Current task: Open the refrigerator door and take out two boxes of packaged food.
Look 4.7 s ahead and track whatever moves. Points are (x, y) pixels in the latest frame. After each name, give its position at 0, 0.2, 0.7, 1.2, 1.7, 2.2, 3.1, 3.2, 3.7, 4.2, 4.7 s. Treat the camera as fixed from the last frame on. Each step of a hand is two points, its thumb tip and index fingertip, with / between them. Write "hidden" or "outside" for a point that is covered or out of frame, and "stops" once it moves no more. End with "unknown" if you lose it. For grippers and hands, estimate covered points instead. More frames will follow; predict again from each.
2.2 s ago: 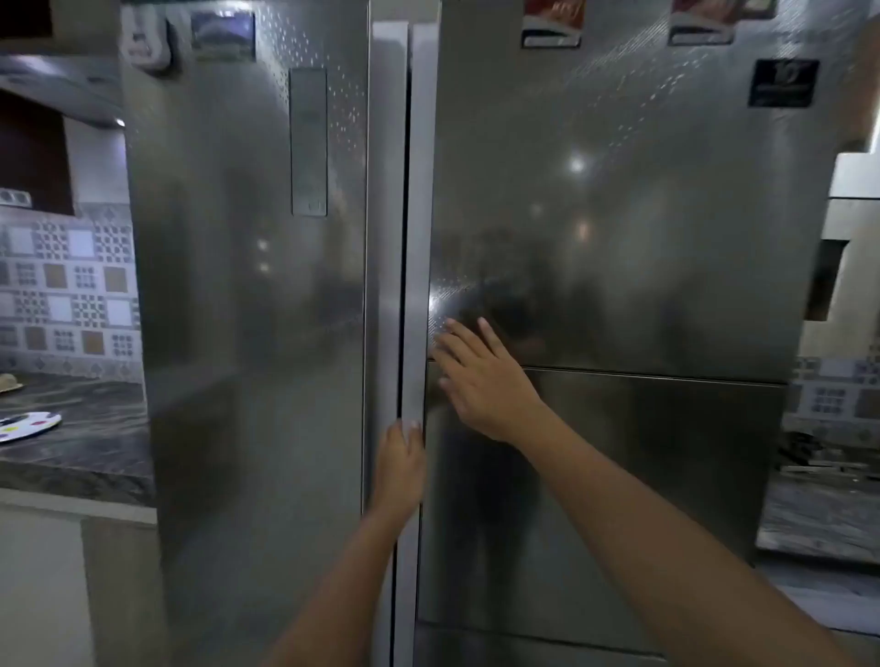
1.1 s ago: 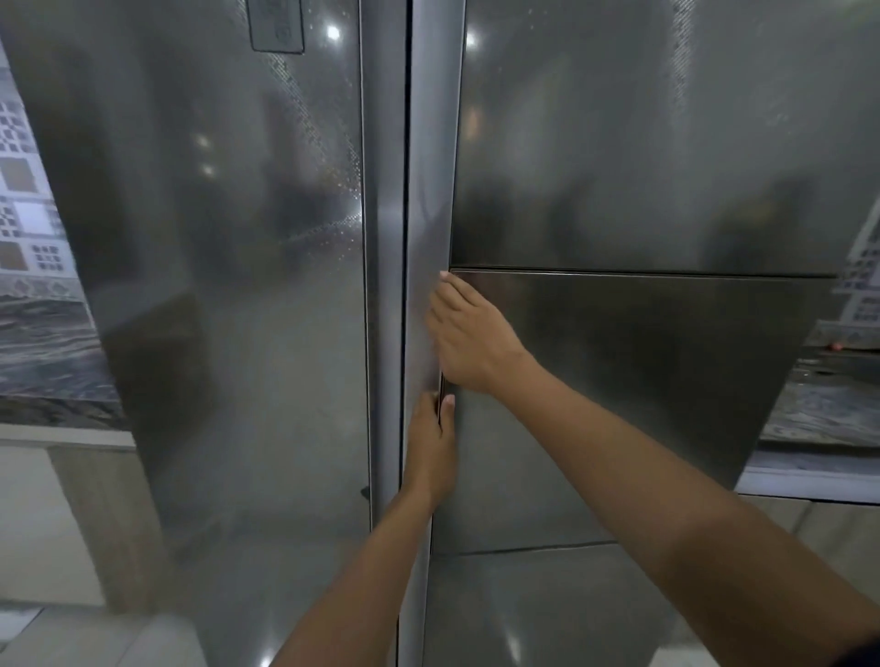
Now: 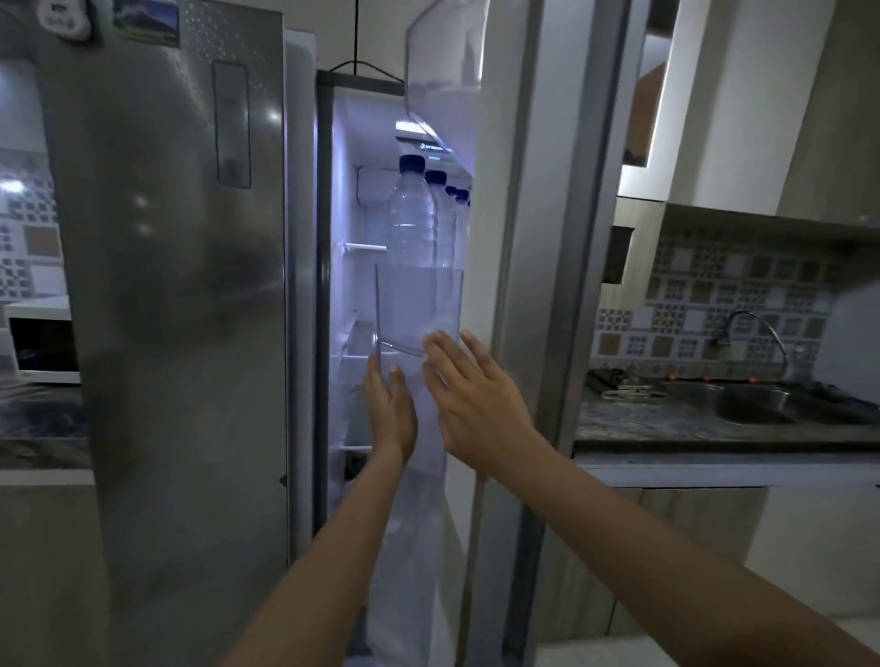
steel refrigerator door with bottle racks: (502, 371) (544, 361) (620, 372) (652, 370) (681, 373) (700, 373) stops
left hand: (394, 361)/(381, 344) (413, 328)/(413, 314) (532, 295)/(517, 267) (591, 320)/(574, 276) (631, 330)/(629, 288) (585, 352)/(591, 323) (383, 332)/(367, 324) (385, 334)/(364, 328) (397, 343)/(376, 332) (397, 350)/(382, 329) (406, 349)/(389, 328)
right hand: (446, 403)/(443, 364) (470, 376)/(464, 333) (541, 327)/(547, 263) (643, 338)/(661, 293) (689, 332)/(718, 294) (636, 363)/(646, 328) (436, 341)/(447, 334) (429, 340)/(445, 334) (407, 344)/(429, 335) (409, 349)/(420, 335) (419, 351)/(432, 332)

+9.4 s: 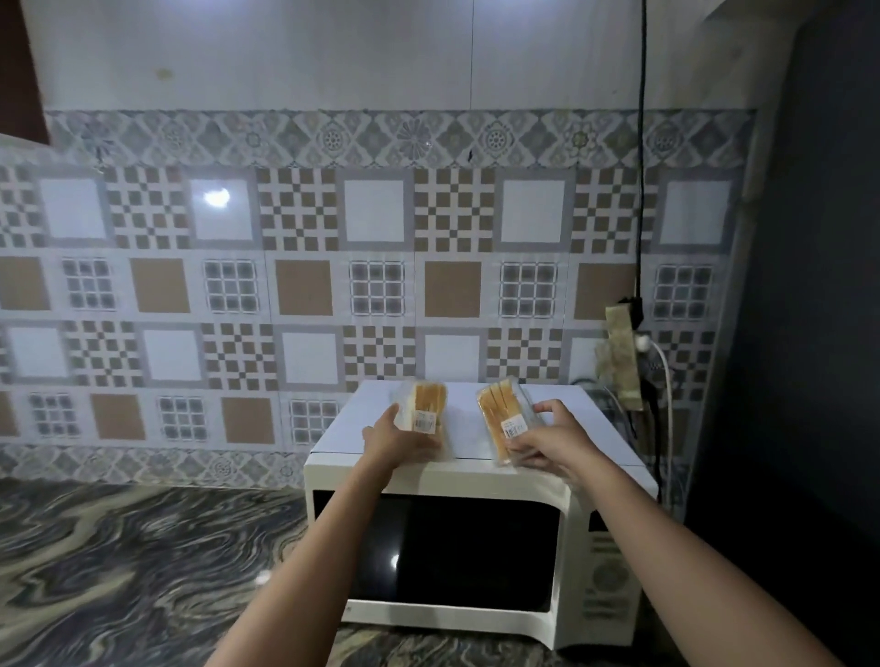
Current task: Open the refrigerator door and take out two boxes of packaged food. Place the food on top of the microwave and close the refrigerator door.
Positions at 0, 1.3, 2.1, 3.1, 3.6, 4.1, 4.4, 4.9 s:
clear plastic sandwich box: (425, 415) (442, 409) (399, 441) hidden hidden hidden hidden hidden
clear plastic sandwich box: (507, 418) (514, 412) (483, 447) hidden hidden hidden hidden hidden
left hand: (446, 441)/(402, 409) (438, 423)/(422, 429) (420, 548)/(408, 511) unknown
right hand: (507, 449)/(524, 414) (521, 432)/(523, 441) (614, 645)/(617, 602) unknown

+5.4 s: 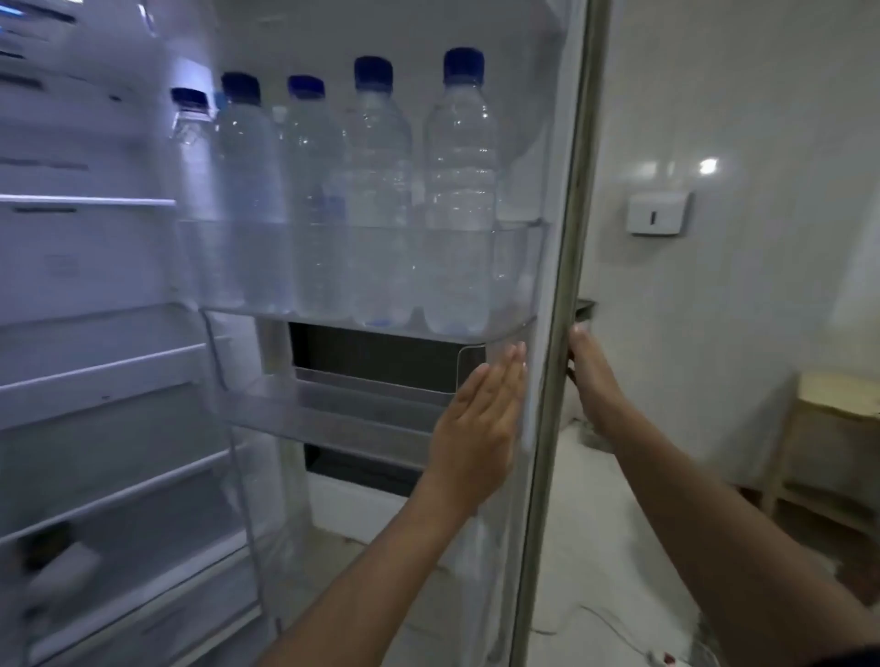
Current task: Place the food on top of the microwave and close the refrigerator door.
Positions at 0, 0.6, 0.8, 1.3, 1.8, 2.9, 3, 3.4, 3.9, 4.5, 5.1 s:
steel refrigerator door with bottle racks: (392, 399) (392, 421) (370, 429) (256, 483) (100, 456) (111, 290) (114, 289) (109, 285) (112, 287) (108, 299) outside
left hand: (502, 417)/(511, 361) (444, 453)/(453, 386) (370, 485)/(371, 413) (111, 557)/(47, 465) outside outside outside outside (17, 259)/outside outside unknown
right hand: (569, 321)/(554, 331) (557, 361)/(551, 361) (523, 389)/(523, 392) (310, 476)/(317, 468) (7, 523)/outside (81, 227)/(81, 167) (84, 223)/(86, 166) (129, 240)/(128, 182) (129, 256)/(119, 201) (42, 324)/(40, 279) outside

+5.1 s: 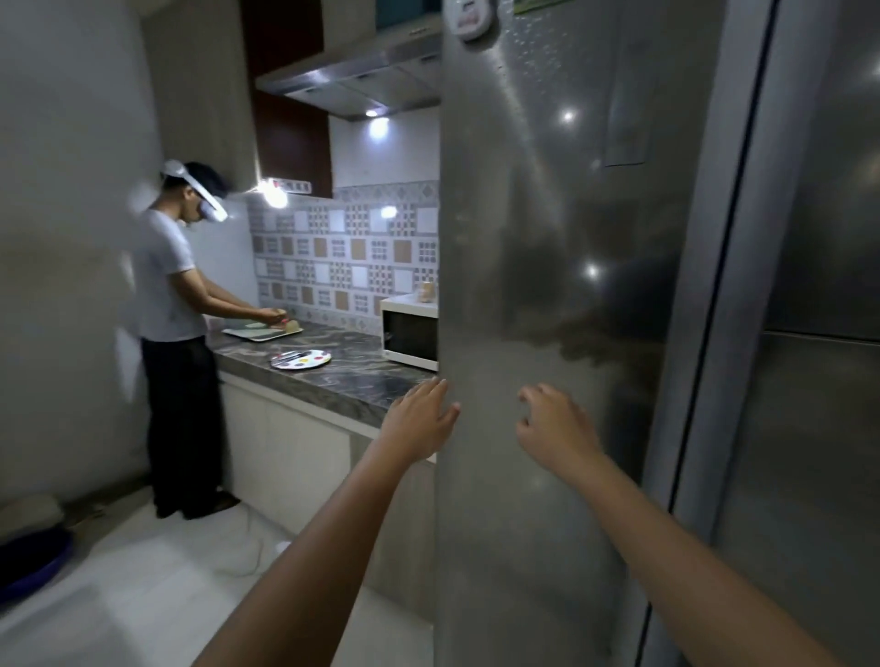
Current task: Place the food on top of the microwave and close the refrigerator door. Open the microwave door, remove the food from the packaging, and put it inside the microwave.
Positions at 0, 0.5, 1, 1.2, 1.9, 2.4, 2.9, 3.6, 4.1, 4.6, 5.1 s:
left hand: (460, 401)/(450, 378) (312, 383)/(299, 365) (274, 365)/(262, 357) (281, 353)/(272, 348) (394, 330)/(393, 330) (438, 337)/(438, 345) (445, 335)/(439, 341) (445, 334)/(439, 339) (444, 334)/(441, 341) (445, 335)/(439, 340) (429, 340)/(426, 349)
right hand: (524, 414)/(521, 393) (363, 374)/(364, 370) (330, 357)/(330, 358) (332, 345)/(332, 347) (429, 320)/(429, 323) (455, 308)/(461, 306) stops

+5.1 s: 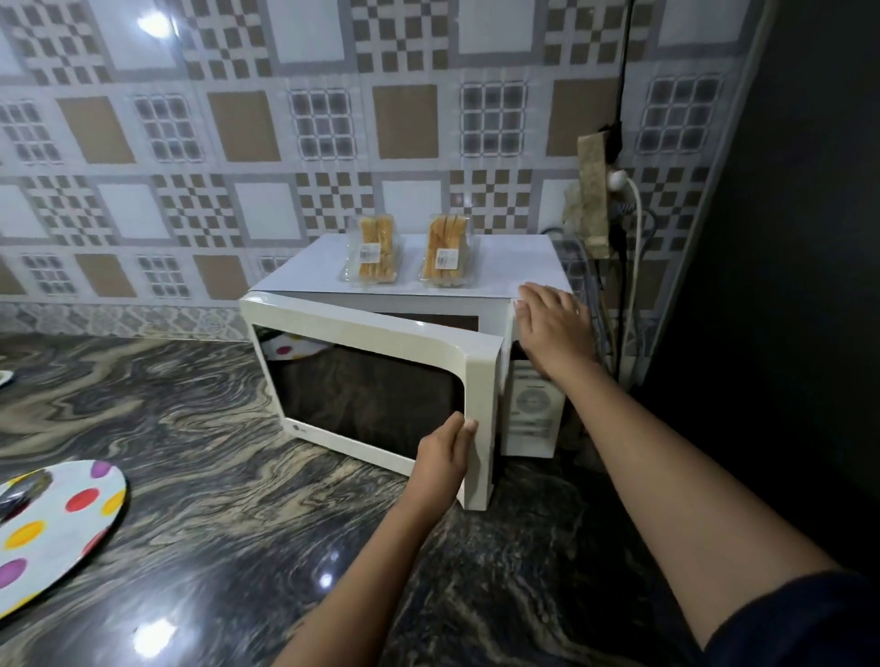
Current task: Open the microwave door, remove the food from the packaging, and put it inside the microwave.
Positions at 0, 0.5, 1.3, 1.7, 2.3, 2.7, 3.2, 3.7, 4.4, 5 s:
clear plastic sandwich box: (373, 248) (373, 248) (373, 248) (373, 248) (373, 248) (373, 248) (373, 248) (373, 248) (380, 248) (396, 240)
white microwave door with dark window: (369, 399) (348, 420) (224, 465) (210, 446) (216, 440) (191, 424) stops
left hand: (471, 419)/(464, 443) (406, 493)/(403, 521) (22, 626)/(71, 571) outside outside/(0, 611) outside/(9, 614) (283, 426)/(283, 401) (350, 250)/(323, 241) (392, 259)/(365, 244) (401, 268)/(388, 240)
right hand: (523, 299)/(523, 283) (492, 354)/(508, 320) outside outside outside (11, 577)/(37, 492) (375, 423)/(394, 375) (440, 270)/(472, 252) (417, 249)/(475, 231) (418, 270)/(458, 236)

